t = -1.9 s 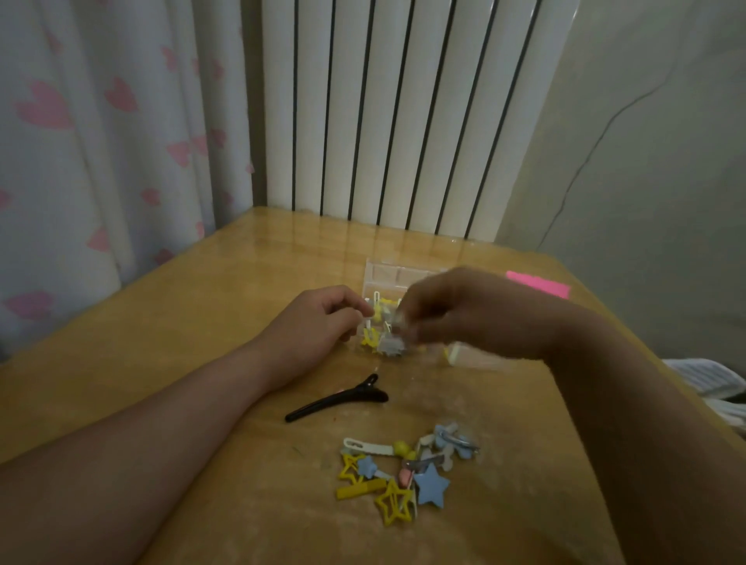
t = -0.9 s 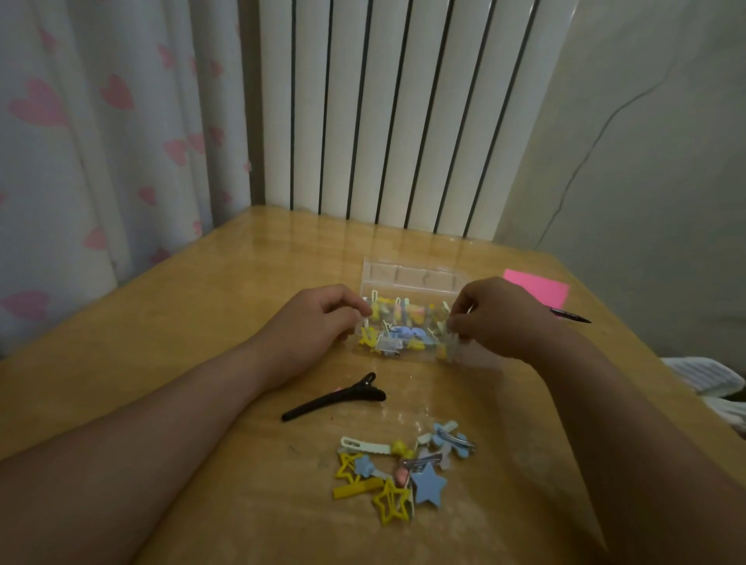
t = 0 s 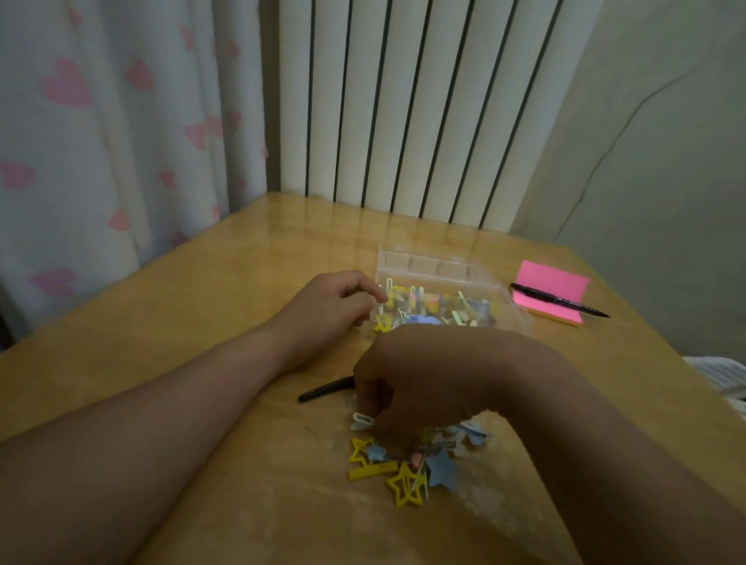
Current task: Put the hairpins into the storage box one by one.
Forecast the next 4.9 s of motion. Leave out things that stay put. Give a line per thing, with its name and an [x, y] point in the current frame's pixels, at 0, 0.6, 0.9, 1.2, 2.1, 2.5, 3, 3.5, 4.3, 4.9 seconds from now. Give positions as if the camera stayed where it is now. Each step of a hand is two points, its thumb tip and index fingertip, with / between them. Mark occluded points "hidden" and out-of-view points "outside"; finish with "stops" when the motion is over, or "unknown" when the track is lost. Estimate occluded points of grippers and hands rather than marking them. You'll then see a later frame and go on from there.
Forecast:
white hair clip with yellow bow: [371, 422] [468, 310] [467, 309] [465, 306] hidden hidden hidden hidden hidden hidden
blue flower hair clip: [471, 433] [471, 433] [471, 433] [471, 433] [458, 414] [427, 383] [416, 379] [420, 321] [485, 321] hidden
white alligator hair clip: [438, 426] [438, 426] [438, 426] [438, 426] [425, 406] [436, 391] [435, 413] stops
right hand: [375, 423]/[373, 414] [483, 317]/[483, 308] [480, 324]/[475, 323] [476, 317]/[473, 320] [444, 401]/[417, 391] [420, 363]/[401, 371] [419, 357]/[395, 357] [426, 328]/[421, 318] [480, 328]/[488, 324] [442, 366]/[430, 352]

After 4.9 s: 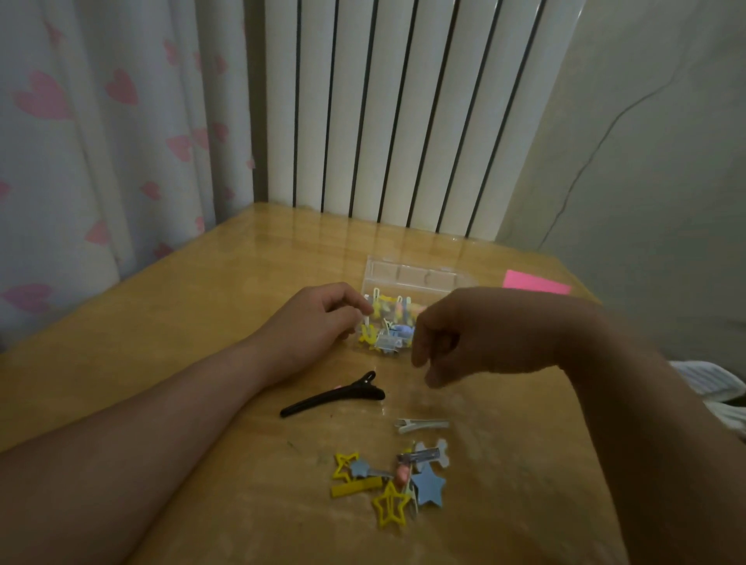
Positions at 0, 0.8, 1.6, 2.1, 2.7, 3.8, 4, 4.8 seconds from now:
white alligator hair clip: [422, 425] [475, 289] [477, 326] hidden hidden hidden hidden hidden
white bone-shaped hair clip: [428, 454] [428, 454] [428, 454] [428, 454] [419, 447] [476, 333] [472, 324] hidden
pale green hair clip with pink ornament: [404, 474] [404, 474] [404, 474] [404, 474] [399, 458] [387, 453] [387, 453] [384, 460]
right hand: [426, 378]/[415, 364] [469, 296]/[468, 282] [481, 333]/[481, 334] [415, 372]/[407, 367] [405, 436]/[384, 435] [470, 338]/[481, 330] [470, 328]/[482, 326] [390, 451]/[371, 438]

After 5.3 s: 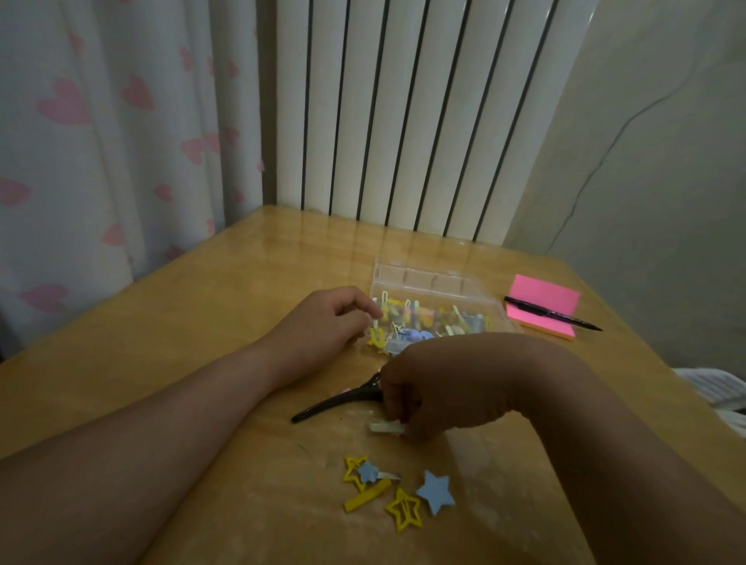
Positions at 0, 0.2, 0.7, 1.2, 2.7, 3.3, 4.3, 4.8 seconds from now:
small blue star hair clip: [368, 472] [368, 472] [368, 472] [368, 472] [365, 469] hidden [394, 319] hidden
pale green hair clip with pink ornament: [390, 428] [393, 383] [438, 378] [444, 310] hidden hidden hidden hidden
right hand: [403, 426]/[391, 416] [415, 372]/[406, 373] [444, 371]/[443, 370] [448, 321]/[460, 324] [356, 467]/[362, 438] [367, 445]/[358, 437] [398, 306]/[397, 313] [372, 358]/[371, 360]

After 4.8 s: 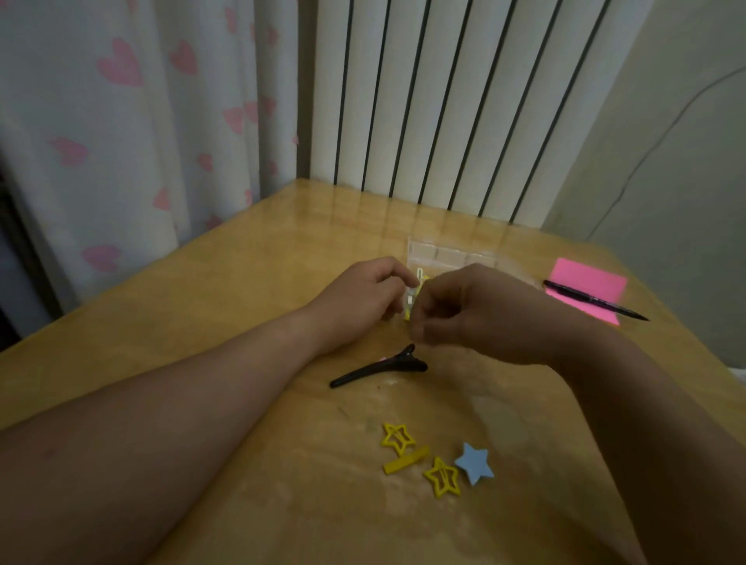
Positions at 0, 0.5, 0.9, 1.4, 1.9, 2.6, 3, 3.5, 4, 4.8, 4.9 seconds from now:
yellow star outline hair clip: [397, 438] [398, 439] [399, 433] [407, 419] [425, 285] [419, 302] stops
yellow bar hair clip: [407, 460] [407, 460] [407, 460] [407, 460] [407, 460] [407, 460] [409, 465] [399, 429] [466, 267] hidden hidden
right hand: [412, 330]/[411, 333] [404, 436]/[379, 426] [398, 437]/[384, 419] [408, 425]/[401, 408] [435, 289]/[428, 286] [426, 307]/[423, 311] [414, 470]/[410, 448] [406, 413]/[395, 413] [461, 272]/[467, 267] [449, 380]/[440, 374] [459, 443]/[439, 425]

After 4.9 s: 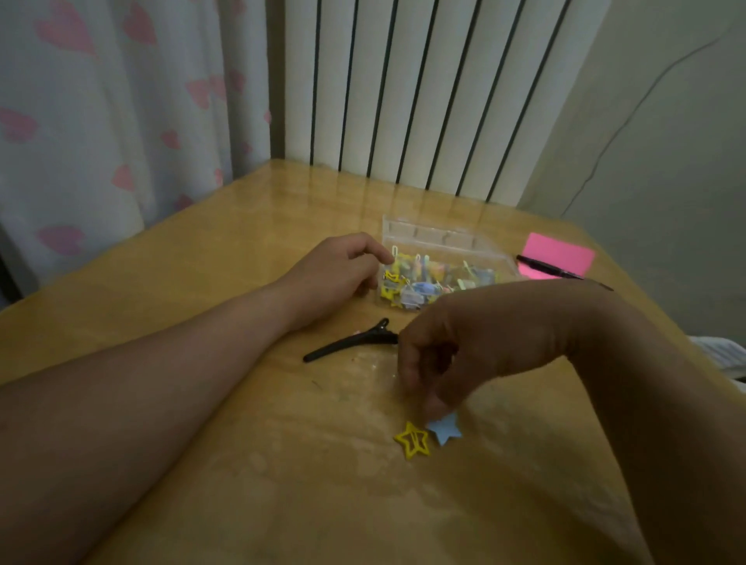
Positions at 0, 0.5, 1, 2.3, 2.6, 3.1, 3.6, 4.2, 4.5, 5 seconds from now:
long black hair clip: [364, 338] [364, 338] [364, 338] [364, 338] [364, 338] [364, 338] [364, 338] [364, 338] [364, 338] [378, 351]
large blue star hair clip: [444, 426] [444, 426] [444, 426] [444, 426] [444, 426] [439, 309] [494, 280] [489, 297] stops
yellow star outline hair clip: [413, 439] [399, 414] [378, 386] [401, 280] stops
left hand: [369, 266]/[390, 264] [369, 264]/[388, 263] [370, 267]/[390, 264] [372, 270]/[391, 267] [373, 269]/[391, 265] [379, 264]/[393, 263] [384, 270]/[394, 262] [383, 267]/[392, 261] [381, 267]/[390, 263] [377, 266]/[387, 265]
right hand: [427, 407]/[409, 391] [404, 419]/[384, 398] [384, 396]/[373, 375] [439, 273]/[435, 279] [447, 385]/[438, 372] [433, 316]/[438, 308] [493, 278]/[498, 283] [515, 281]/[512, 284] [500, 270]/[501, 268] [394, 341]/[387, 337]

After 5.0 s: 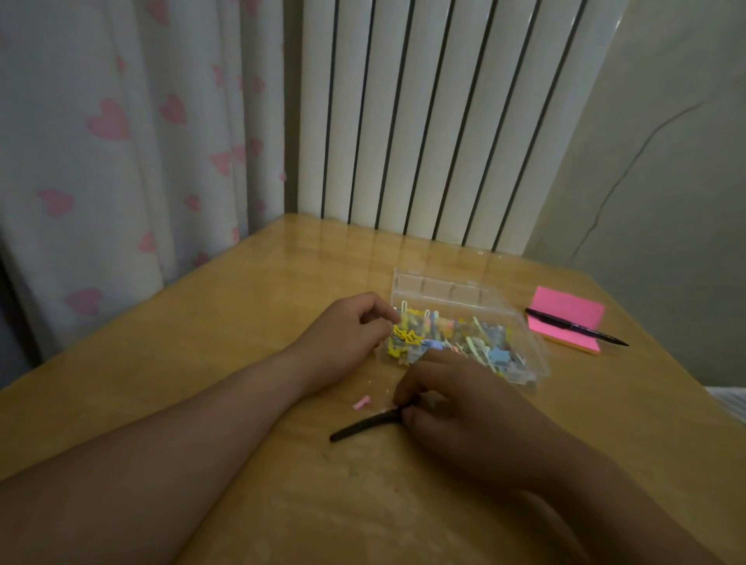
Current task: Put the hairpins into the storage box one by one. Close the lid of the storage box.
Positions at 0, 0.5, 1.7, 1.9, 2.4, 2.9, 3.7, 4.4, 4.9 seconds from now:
long black hair clip: [388, 417] [384, 418] [384, 418] [384, 418] [386, 417] [500, 311] [474, 346] stops
tiny pink hair clip: [362, 403] [360, 403] [452, 345] hidden hidden hidden hidden hidden hidden
clear plastic storage box lid: [444, 292] [444, 292] [444, 292] [444, 292] [444, 292] [444, 292] [444, 292] [444, 292] [451, 279]
left hand: [387, 326]/[397, 324] [375, 329]/[396, 325] [378, 327]/[398, 326] [382, 328]/[399, 325] [395, 326]/[400, 322] [394, 326]/[399, 320] [396, 322]/[398, 308] [386, 280]/[383, 299] [394, 290]/[408, 292]
right hand: [405, 407]/[398, 403] [358, 399]/[365, 393] [461, 344]/[453, 344] [403, 386]/[392, 375] [400, 413]/[392, 408] [507, 311]/[504, 311] [522, 301]/[517, 301] [523, 309]/[514, 306] [520, 304]/[522, 293]

